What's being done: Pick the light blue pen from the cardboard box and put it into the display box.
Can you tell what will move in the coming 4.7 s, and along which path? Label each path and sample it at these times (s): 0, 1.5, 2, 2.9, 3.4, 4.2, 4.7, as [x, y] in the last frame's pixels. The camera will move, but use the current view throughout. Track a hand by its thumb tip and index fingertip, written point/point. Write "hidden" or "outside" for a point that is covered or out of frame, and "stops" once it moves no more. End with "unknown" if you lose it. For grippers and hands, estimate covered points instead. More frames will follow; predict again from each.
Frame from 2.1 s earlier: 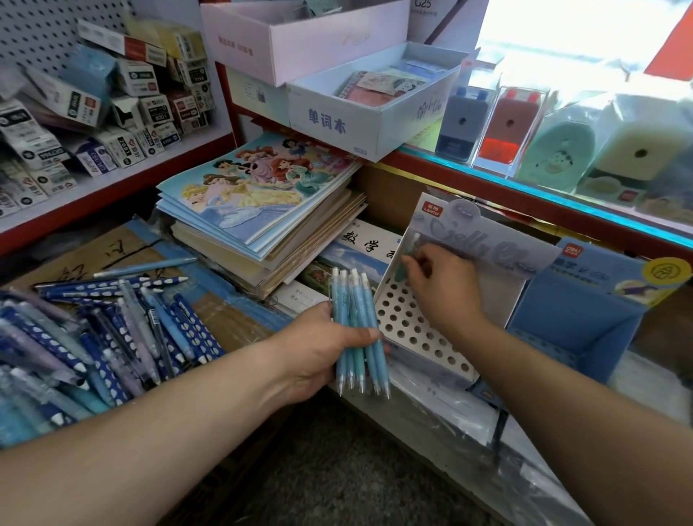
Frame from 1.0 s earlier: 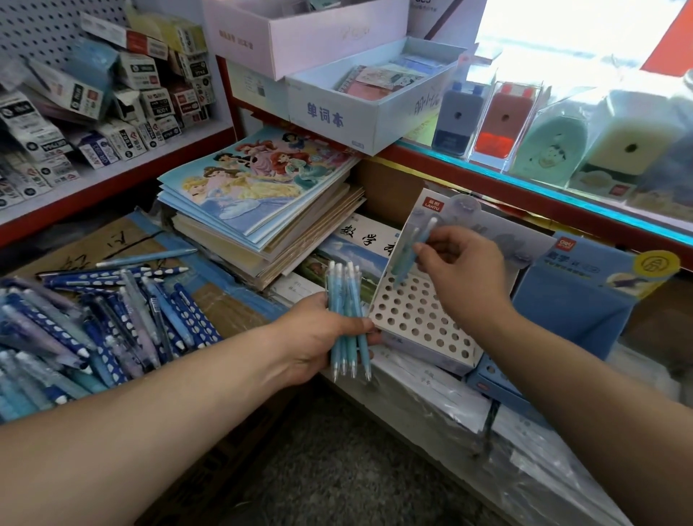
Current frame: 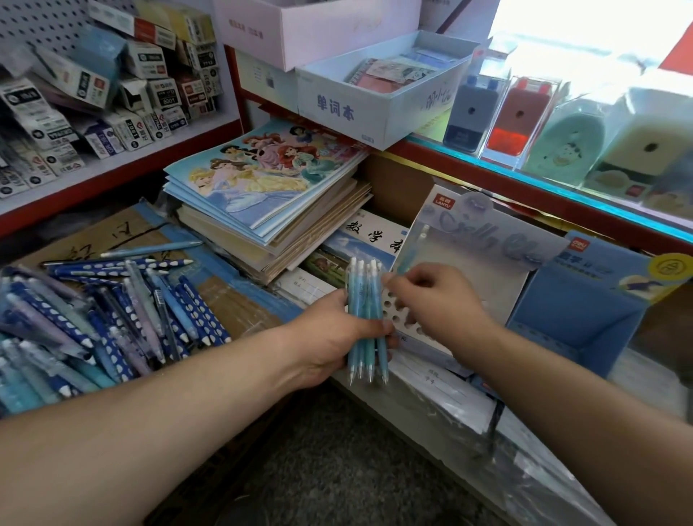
light blue pen: [380, 320] [412, 252] [406, 259] [411, 264] stops
pale grey-green pen: hidden hidden hidden [419, 311] [448, 252] [428, 250] [428, 252]
light blue pen: hidden hidden hidden [403, 313] [379, 312] [383, 320] [400, 321]
left hand: [392, 328]/[392, 299] [384, 330]/[380, 303] [385, 331]/[379, 303] [403, 334]/[403, 311] [382, 336]/[377, 311] [388, 343]/[382, 318] [403, 346]/[400, 320]
right hand: [383, 272]/[392, 290] [409, 246]/[411, 239] [400, 255]/[401, 258] [415, 279]/[411, 293] [449, 244]/[444, 245] [427, 248]/[425, 261] [411, 283]/[407, 296]

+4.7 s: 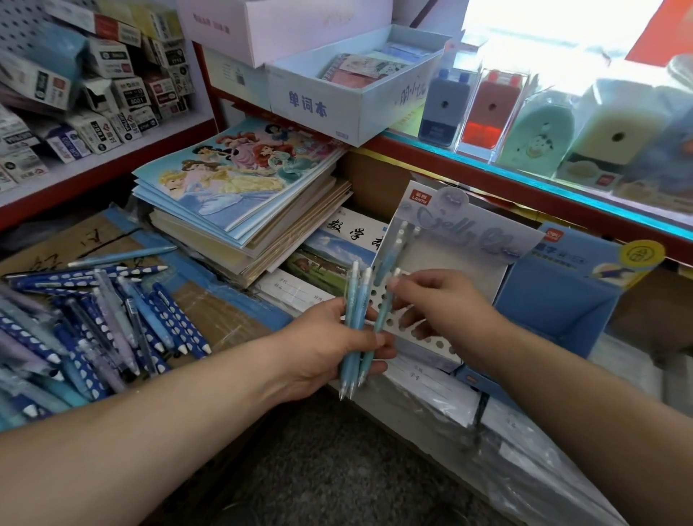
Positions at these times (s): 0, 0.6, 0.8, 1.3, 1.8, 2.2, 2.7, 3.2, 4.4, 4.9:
light blue pen: [380, 320] [417, 251] [416, 248] [404, 257] stops
light blue pen: hidden [360, 317] [361, 320] [363, 329] [375, 330] [416, 273] [412, 255] [398, 267] stops
light blue pen: hidden hidden hidden hidden hidden hidden hidden hidden [436, 254] [421, 257]
left hand: [385, 344]/[382, 318] [371, 337]/[368, 318] [365, 336]/[370, 317] [363, 336]/[371, 315] [375, 336]/[383, 312] [357, 332]/[362, 319] [362, 329]/[361, 314] [368, 327]/[367, 312] [368, 325]/[372, 320] [367, 334]/[372, 320]
right hand: [391, 280]/[388, 294] [424, 236]/[419, 228] [422, 233]/[418, 225] [409, 248]/[406, 253] [384, 279]/[387, 297] [423, 244]/[419, 245] [416, 238]/[416, 230] [391, 252]/[396, 255] [455, 240]/[448, 231] [430, 244]/[425, 250]

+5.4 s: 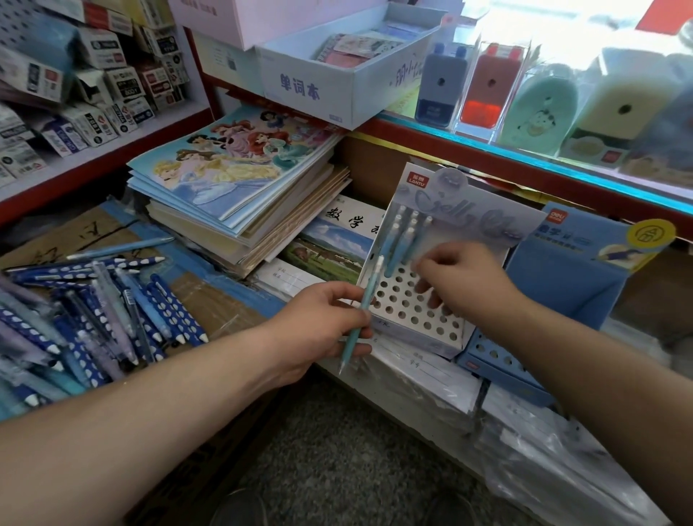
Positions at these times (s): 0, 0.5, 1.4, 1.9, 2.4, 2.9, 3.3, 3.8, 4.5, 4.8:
light blue pen: [362, 313] [418, 261] [413, 251] [409, 249] [409, 249] hidden hidden hidden hidden hidden
light blue pen: hidden hidden hidden hidden hidden [6, 415] [6, 415] [6, 415] outside outside
left hand: [370, 319]/[373, 303] [373, 310]/[374, 298] [368, 310]/[362, 294] [130, 311]/[116, 302] outside outside outside outside outside outside
right hand: [413, 259]/[409, 270] [435, 236]/[436, 235] [420, 245]/[419, 241] [272, 349]/[268, 336] [141, 351]/[149, 346] [50, 341]/[61, 336] [16, 409]/[67, 382] [38, 410]/[68, 392] outside [38, 406]/[62, 402]

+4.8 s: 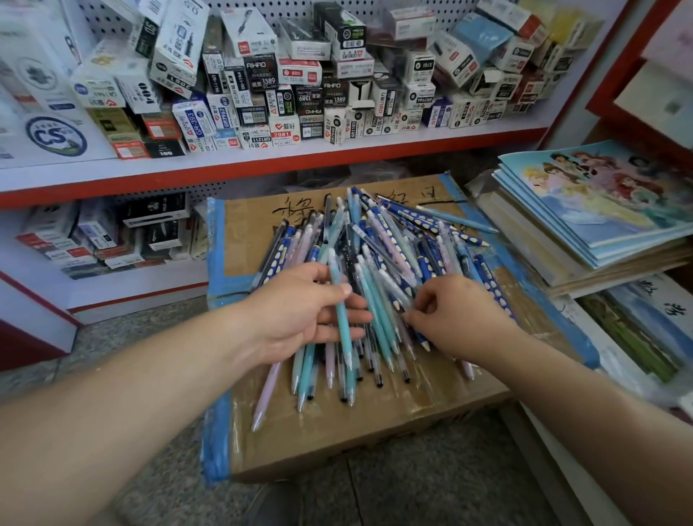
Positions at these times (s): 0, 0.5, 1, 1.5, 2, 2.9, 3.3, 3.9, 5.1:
light blue pen: [341, 309] [336, 321] [327, 328] [344, 324] [330, 325] [336, 320] hidden hidden hidden
pale grey-green pen: [396, 314] [347, 314] [339, 321] [350, 313] [340, 320] [346, 313] hidden hidden hidden
light blue pen: hidden [373, 317] [370, 316] [359, 315] [346, 317] [353, 312] hidden hidden hidden
pale grey-green pen: hidden hidden hidden hidden [388, 300] [383, 293] [343, 309] [351, 307] hidden
light blue pen: hidden hidden hidden hidden hidden hidden [382, 305] [380, 294] [362, 306]
bunch of pastel pens: hidden hidden hidden hidden hidden hidden [333, 316] [342, 312] [345, 308]
left hand: [350, 290]/[354, 284] [348, 301]/[355, 299] [341, 316]/[346, 307] [360, 306]/[366, 298] [352, 319]/[354, 300] [359, 311]/[361, 295] [354, 314]/[356, 300] [360, 312]/[363, 296] [363, 307]/[361, 292]
right hand: [402, 309]/[418, 317] [361, 299]/[371, 311] [358, 321]/[381, 315] [353, 308]/[366, 303] [379, 307]/[399, 302] [387, 305]/[393, 301] [377, 297]/[384, 301] [381, 298]/[384, 293] [382, 262]/[404, 274]

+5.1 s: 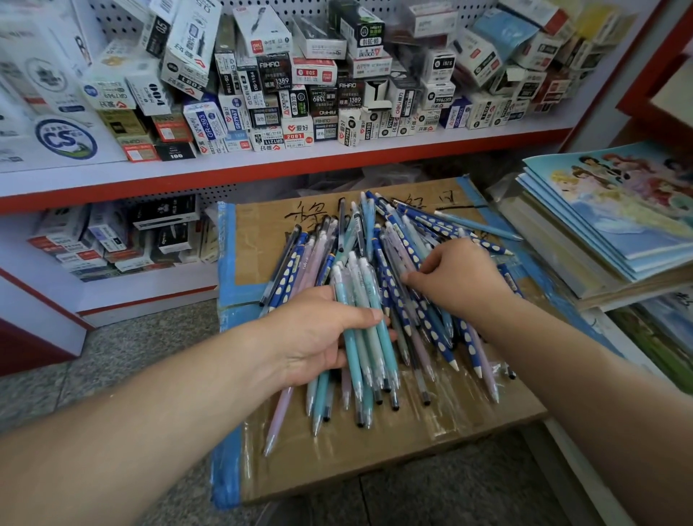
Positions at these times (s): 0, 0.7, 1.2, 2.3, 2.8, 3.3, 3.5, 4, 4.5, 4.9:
pale pink pen: [409, 277] [399, 277] [371, 296] [370, 307] [382, 307] [389, 326] [386, 328] [380, 329] [387, 325] [397, 330]
pale grey pen: hidden hidden hidden [409, 279] [381, 280] [380, 290] [377, 290] [378, 300] [384, 296] [390, 292]
pale grey pen: hidden hidden hidden hidden hidden hidden hidden [430, 268] [412, 274] [405, 302]
left hand: [382, 322]/[379, 304] [379, 313]/[383, 294] [378, 314]/[379, 305] [376, 319]/[374, 303] [383, 312]/[387, 296] [388, 308]/[390, 301] [387, 308]/[390, 304] [386, 313]/[379, 303] [392, 311]/[389, 299] [402, 317]/[399, 303]
right hand: [400, 272]/[424, 284] [391, 283]/[405, 284] [360, 334]/[380, 318] [415, 299]/[420, 292] [400, 313]/[404, 311] [397, 324]/[398, 323] [392, 322]/[398, 337] [420, 272]/[440, 270] [418, 290]/[424, 299] [415, 337]/[416, 321]

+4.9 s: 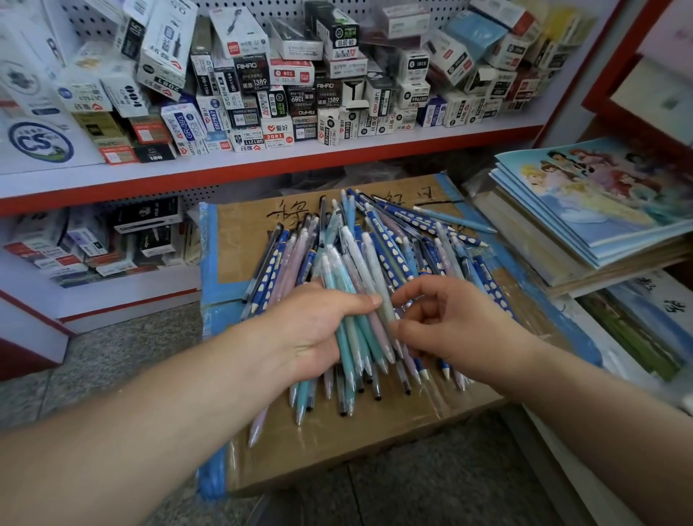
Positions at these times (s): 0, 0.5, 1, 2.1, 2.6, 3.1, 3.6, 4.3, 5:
pale pink pen: [376, 321] [386, 323] [389, 325] [506, 359] outside outside outside outside outside
pale grey pen: [382, 293] [393, 299] [397, 306] [521, 343] outside outside outside outside outside
pale pink pen: [449, 339] [450, 339] [451, 338] [594, 347] outside outside outside outside outside
bunch of pastel pens: [353, 307] [368, 310] [371, 315] [487, 348] outside outside outside outside outside
left hand: [380, 308]/[378, 295] [393, 309]/[400, 308] [400, 315]/[405, 314] [525, 352]/[527, 344] outside outside outside outside outside
right hand: [391, 325]/[392, 311] [394, 307]/[408, 331] [422, 302]/[433, 316] [583, 351]/[584, 346] outside outside outside outside outside

